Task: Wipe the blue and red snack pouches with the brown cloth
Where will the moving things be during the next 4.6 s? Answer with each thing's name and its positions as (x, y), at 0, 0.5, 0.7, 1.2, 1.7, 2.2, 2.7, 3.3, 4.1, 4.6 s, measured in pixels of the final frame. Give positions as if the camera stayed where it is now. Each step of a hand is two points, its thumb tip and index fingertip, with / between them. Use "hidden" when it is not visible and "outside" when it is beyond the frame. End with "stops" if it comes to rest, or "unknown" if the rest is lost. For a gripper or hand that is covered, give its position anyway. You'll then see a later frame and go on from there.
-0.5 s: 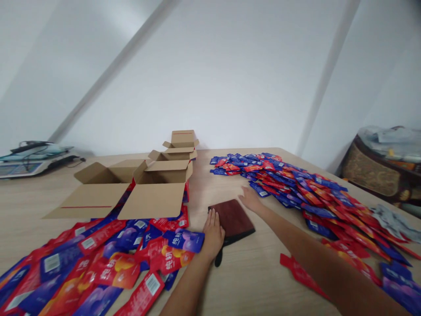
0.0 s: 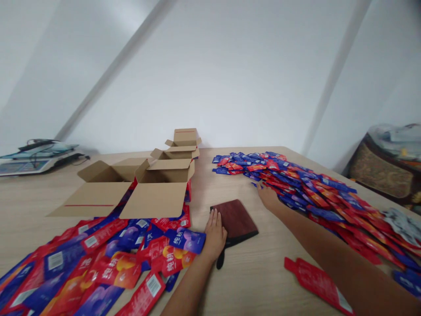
blue snack pouch: (188, 241) (183, 232) (192, 228) stops
blue snack pouch: (261, 188) (229, 217) (227, 223) (244, 212) (233, 222) (240, 211) (238, 224) (229, 210) (230, 226) (232, 215)
left hand: (221, 229)/(220, 214) (214, 223)/(215, 209) (217, 227)/(217, 213) stops
right hand: (261, 191)/(259, 184) (238, 209)/(236, 197) (226, 217)/(220, 206) (240, 214)/(236, 204) (230, 207)/(225, 199) (237, 209)/(235, 200) (237, 211)/(232, 201) (223, 210)/(224, 200) (228, 227)/(227, 212) (229, 220)/(227, 209)

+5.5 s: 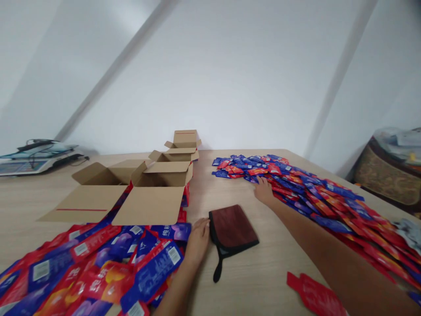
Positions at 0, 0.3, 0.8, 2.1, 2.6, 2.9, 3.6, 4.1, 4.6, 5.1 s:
blue snack pouch: (253, 179) (253, 181) (240, 234) (242, 232) (230, 219) (238, 238) (236, 223) (233, 229) (243, 217) (187, 237)
left hand: (207, 225)/(210, 220) (209, 226)/(206, 214) (228, 239)/(222, 222) (224, 238)/(220, 221) stops
right hand: (256, 189)/(252, 184) (258, 180)/(254, 177) (238, 211)/(233, 205) (242, 219)/(236, 201) (224, 223)/(225, 210) (241, 261)/(230, 234) (234, 224)/(233, 211) (236, 212)/(232, 202) (239, 216)/(238, 205) (239, 200)/(239, 189)

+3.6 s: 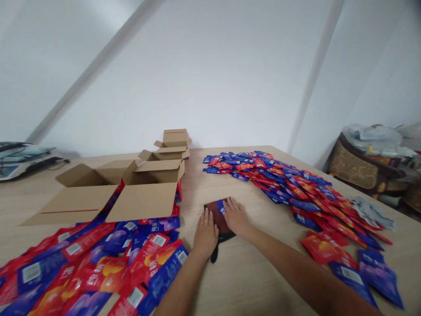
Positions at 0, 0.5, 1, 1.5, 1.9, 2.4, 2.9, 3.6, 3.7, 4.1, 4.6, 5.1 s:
blue snack pouch: (226, 212) (223, 217) (232, 207) (180, 228) (163, 260) stops
blue snack pouch: hidden hidden hidden hidden (270, 192) (222, 214) (234, 209) (225, 220) (225, 213) (247, 207) (227, 212) (223, 216)
right hand: (224, 214)/(223, 203) (225, 202)/(222, 194) (229, 207)/(228, 197) (228, 192)/(228, 183) (269, 190)/(268, 191) (221, 204)/(220, 199) (231, 210)/(231, 200) (220, 206)/(221, 199) (222, 206)/(223, 198) (243, 201)/(242, 190) (226, 220)/(217, 212) (223, 223)/(219, 210)

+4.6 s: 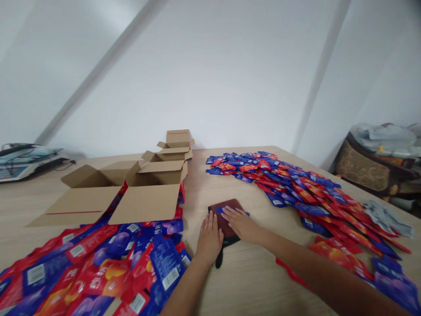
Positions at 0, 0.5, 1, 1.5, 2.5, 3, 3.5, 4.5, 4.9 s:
brown cloth with black trim: (228, 221) (231, 221) (228, 221) (230, 222) (231, 221) (234, 224) stops
blue snack pouch: (231, 214) (227, 218) (229, 226) (225, 212) (180, 246) stops
red snack pouch: hidden hidden hidden hidden (267, 187) (260, 192) hidden hidden (227, 222)
right hand: (230, 222)/(221, 213) (227, 225)/(223, 211) (230, 224)/(226, 210) (220, 217)/(222, 205) (268, 193)/(265, 188) (263, 192)/(263, 192) unknown

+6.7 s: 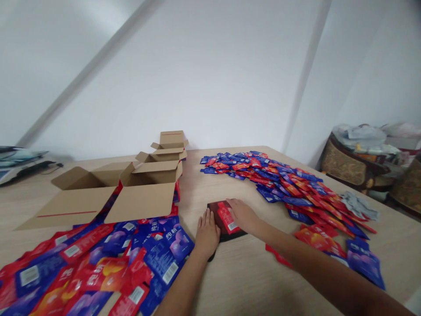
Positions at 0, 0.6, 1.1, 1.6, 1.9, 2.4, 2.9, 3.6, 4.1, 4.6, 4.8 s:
red snack pouch: (228, 219) (228, 218) (229, 219) (221, 201) (189, 219) stops
blue snack pouch: (267, 195) (267, 195) (267, 195) (267, 195) (267, 195) (272, 195) (220, 212) (221, 210) (221, 208) (226, 218) (233, 212)
left hand: (215, 228)/(213, 213) (227, 237)/(216, 214) (229, 240)/(216, 214) (229, 239)/(215, 214) (229, 239)/(215, 214) (228, 236)/(219, 214) (218, 227)/(215, 212) stops
right hand: (230, 211)/(225, 202) (227, 229)/(223, 212) (228, 218)/(226, 206) (218, 198)/(216, 189) (227, 193)/(226, 186) (264, 190)/(262, 190) (223, 216)/(219, 205) (232, 224)/(222, 207) (219, 215)/(218, 205) (229, 228)/(221, 213) (232, 209)/(224, 194)

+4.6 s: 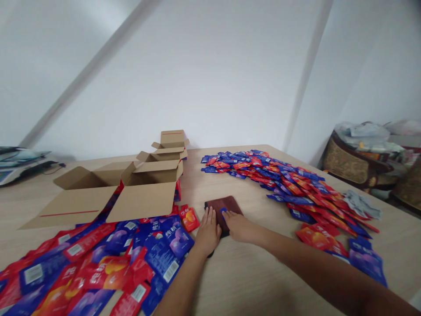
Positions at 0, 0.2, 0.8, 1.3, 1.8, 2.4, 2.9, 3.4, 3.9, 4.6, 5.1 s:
blue snack pouch: (227, 217) (233, 211) (232, 206) (227, 215) (234, 209) (183, 211) stops
left hand: (217, 226)/(216, 211) (218, 226)/(215, 211) (218, 226)/(216, 211) (218, 226)/(215, 211) (218, 226)/(216, 212) (217, 227)/(216, 211) (224, 224)/(218, 210) (229, 234)/(215, 210) (223, 224)/(215, 210) (219, 220)/(213, 211) (218, 224)/(214, 211)
right hand: (229, 227)/(222, 212) (232, 208)/(224, 193) (229, 208)/(228, 199) (226, 198)/(223, 190) (231, 204)/(231, 196) (242, 189)/(243, 182) (261, 178)/(260, 180) (225, 207)/(222, 197) (220, 206)/(216, 197) (228, 209)/(221, 197) (218, 210)/(215, 201)

